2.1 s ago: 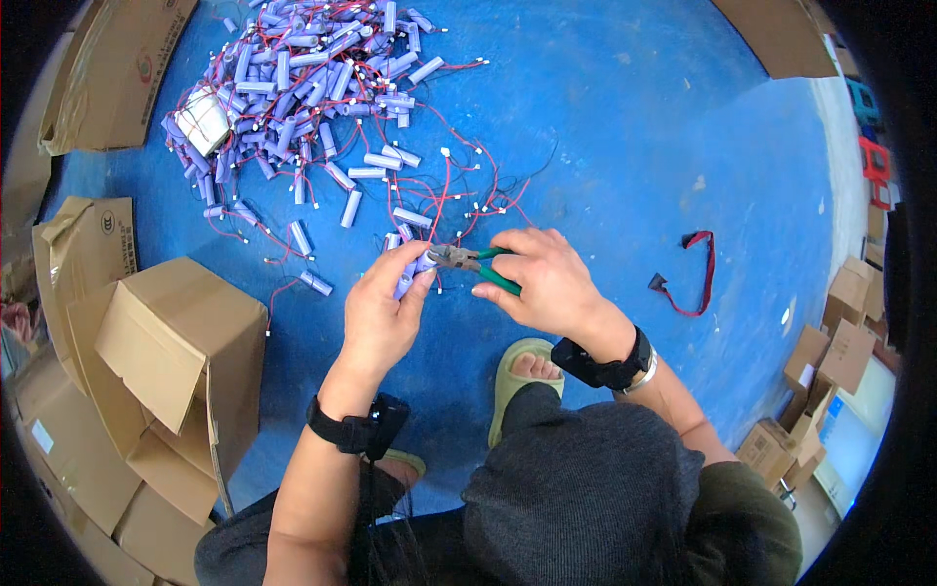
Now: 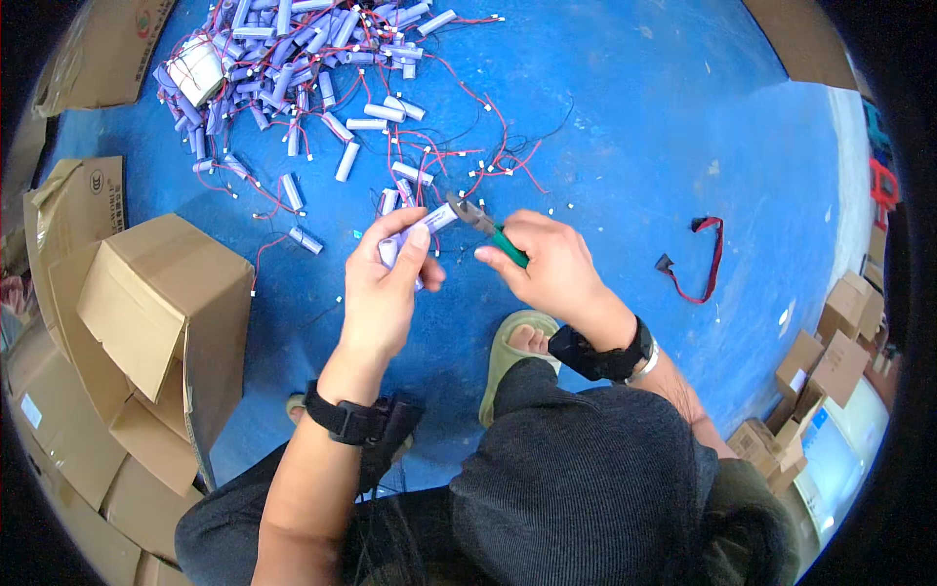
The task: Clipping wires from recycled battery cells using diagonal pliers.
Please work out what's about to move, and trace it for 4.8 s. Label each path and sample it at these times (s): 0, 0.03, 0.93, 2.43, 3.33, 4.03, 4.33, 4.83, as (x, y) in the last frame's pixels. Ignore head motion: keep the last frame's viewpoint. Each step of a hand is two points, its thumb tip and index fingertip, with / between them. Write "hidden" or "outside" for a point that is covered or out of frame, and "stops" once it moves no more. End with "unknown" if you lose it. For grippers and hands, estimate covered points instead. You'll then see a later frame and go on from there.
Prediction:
green-handled diagonal pliers: (486, 227) (484, 228) (495, 183) (489, 190) (476, 213) (492, 203) (468, 233) (460, 224)
bunch of purple battery cells: (411, 237) (409, 238) (122, 401) hidden hidden hidden hidden hidden
purple battery cell: (411, 173) (411, 173) (411, 173) (400, 192) (415, 216) (400, 222) (388, 218) (399, 224)
left hand: (409, 224)/(414, 218) (412, 226)/(416, 219) (96, 388)/(104, 384) (416, 209)/(411, 181) (434, 234)/(428, 204) (400, 213)/(419, 215) (379, 205)/(390, 203) (385, 207)/(397, 210)
right hand: (482, 257)/(512, 254) (484, 257)/(514, 254) (514, 216)/(525, 200) (499, 238)/(516, 220) (487, 253)/(510, 233) (486, 238)/(493, 262) (483, 275)/(504, 253) (478, 263)/(503, 241)

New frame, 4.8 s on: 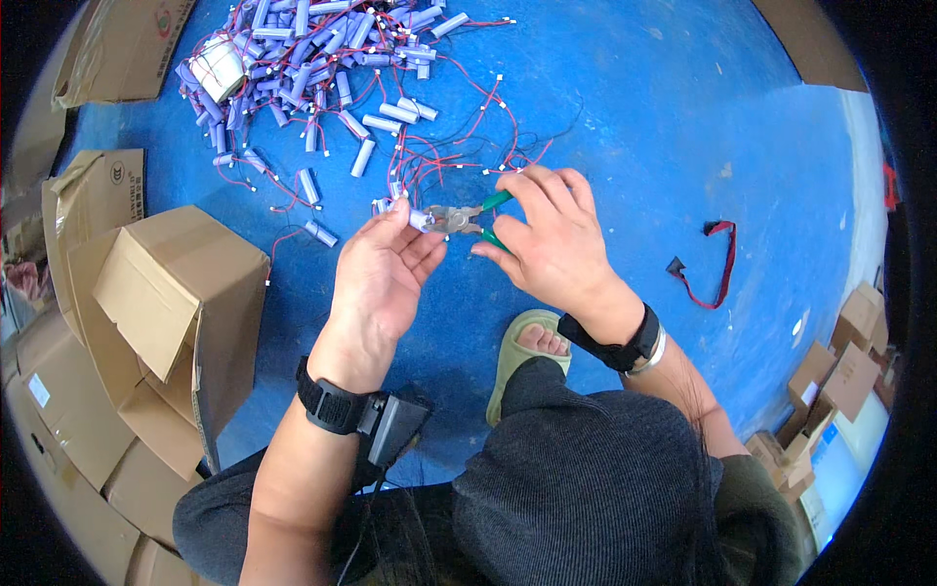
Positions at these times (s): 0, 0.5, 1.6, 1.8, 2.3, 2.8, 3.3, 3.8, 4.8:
green-handled diagonal pliers: (470, 220) (484, 215) (489, 218) (484, 224) (469, 211) (478, 220) (479, 224) (469, 236) (485, 209)
purple battery cell: (411, 218) (424, 226) (393, 207) (389, 205) (401, 232) (382, 234) (376, 241) (382, 227) hidden
purple battery cell: (397, 190) (397, 190) (394, 199) (415, 198) (428, 221) (425, 228) (414, 223) (409, 210) (432, 212)
purple battery cell: (382, 123) (382, 123) (382, 123) (382, 123) (400, 164) (447, 204) (447, 204) (447, 204) hidden
left hand: (398, 201)/(410, 205) (436, 229)/(431, 227) (406, 202)/(384, 202) (411, 197)/(417, 197) (430, 223)/(434, 216) (406, 218)/(408, 214) (408, 246)/(421, 234) (407, 206)/(408, 211) (444, 228)/(428, 206)
right hand: (486, 258)/(511, 237) (487, 248)/(511, 241) (499, 249)/(513, 234) (490, 257)/(504, 243) (478, 246)/(497, 228) (477, 246)/(504, 239) (474, 244)/(492, 288) (478, 276)/(499, 255) (478, 245)/(515, 243)

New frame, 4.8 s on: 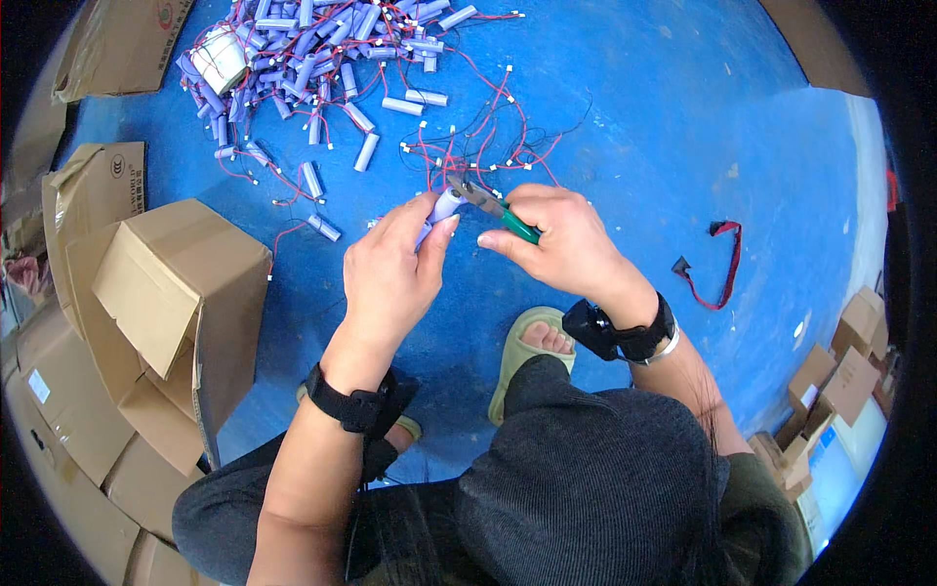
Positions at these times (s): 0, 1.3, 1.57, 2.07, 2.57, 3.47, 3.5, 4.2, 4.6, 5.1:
green-handled diagonal pliers: (493, 205) (539, 197) (503, 202) (494, 205) (494, 210) (495, 212) (494, 211) (488, 183) (514, 189) (485, 216)
purple battery cell: hidden (419, 209) (385, 207) (401, 221) (407, 232) (413, 236) (413, 236) (425, 210) (372, 215) (398, 232)
purple battery cell: (442, 209) (431, 201) (405, 196) (419, 208) hidden hidden hidden hidden (387, 207) (409, 223)
purple battery cell: hidden (450, 189) (428, 179) (439, 193) (435, 196) (441, 201) (440, 201) (442, 188) (406, 196) (421, 185)
left hand: (450, 224)/(434, 201) (452, 207)/(439, 196) (434, 196)/(427, 184) (440, 213)/(432, 190) (418, 212)/(421, 187) (427, 216)/(428, 190) (427, 216)/(428, 190) (446, 202)/(430, 192) (408, 195)/(408, 181) (398, 180)/(406, 170)
right hand: (485, 242)/(523, 241) (538, 231)/(559, 224) (504, 240)/(524, 229) (500, 246)/(516, 229) (497, 249)/(521, 237) (498, 252)/(521, 239) (498, 253)/(521, 239) (500, 206)/(525, 207) (524, 213)/(543, 204) (485, 253)/(504, 237)

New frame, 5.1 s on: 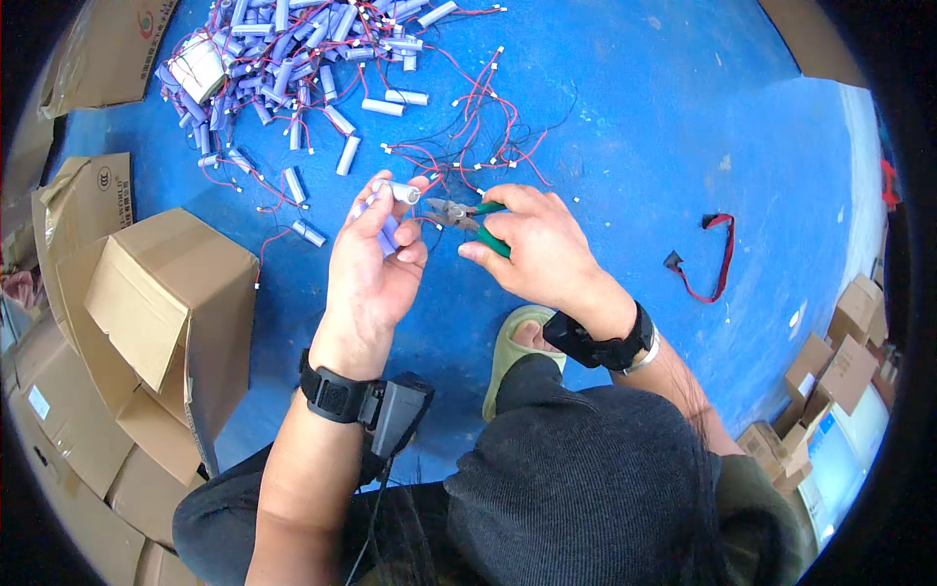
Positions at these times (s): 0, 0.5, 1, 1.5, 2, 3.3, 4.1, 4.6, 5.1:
green-handled diagonal pliers: (468, 218) (472, 213) (494, 156) (525, 193) (457, 207) (453, 229) (459, 219) (475, 163) (462, 193)
purple battery cell: (381, 239) (372, 229) (336, 241) (346, 237) (368, 239) (360, 264) (357, 243) (321, 246) hidden
purple battery cell: (391, 229) (385, 216) (365, 224) (354, 228) (384, 222) (369, 254) (351, 229) (333, 230) hidden
purple battery cell: (400, 192) (413, 191) (374, 212) hidden hidden hidden (364, 219) hidden hidden
purple battery cell: hidden hidden hidden (376, 235) (406, 239) (385, 218) (405, 222) (352, 222) hidden
left hand: (378, 185)/(387, 174) (399, 193)/(395, 187) (366, 214)/(374, 221) (369, 230)/(351, 232) (410, 228)/(405, 222) (357, 206)/(365, 196) (388, 213)/(386, 207) (355, 220)/(346, 209) (100, 370)/(102, 366)
right hand: (470, 256)/(489, 239) (455, 245)/(488, 254) (495, 184)/(518, 181) (530, 225)/(545, 213) (472, 239)/(485, 216) (461, 267)/(477, 242) (465, 243)/(492, 237) (486, 189)/(504, 181) (474, 219)/(486, 197)

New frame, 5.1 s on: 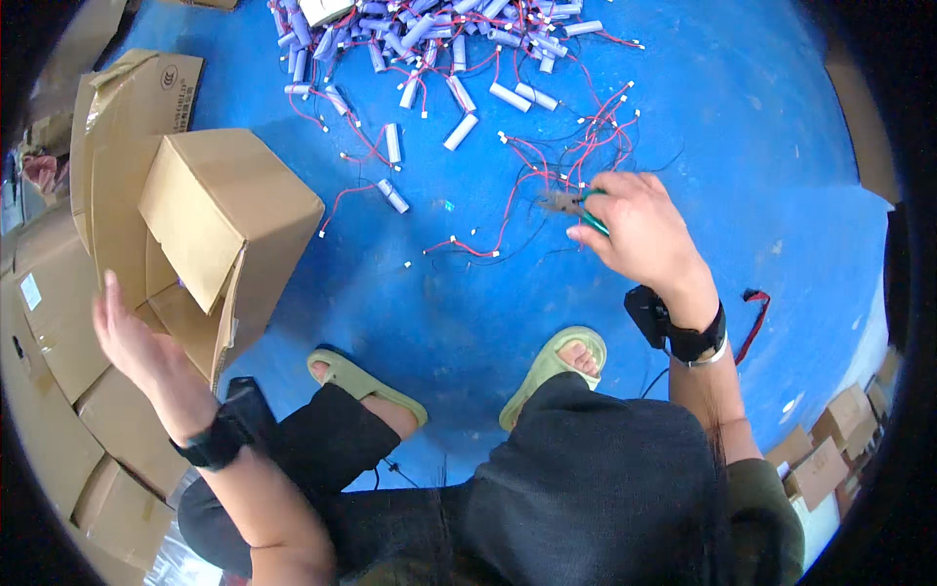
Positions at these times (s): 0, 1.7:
green-handled diagonal pliers: (574, 205) (565, 236)
purple battery cell: (392, 195) (500, 210)
left hand: (117, 275)/(120, 270) (491, 231)/(495, 205)
right hand: (579, 234)/(593, 217) (560, 281)/(571, 267)

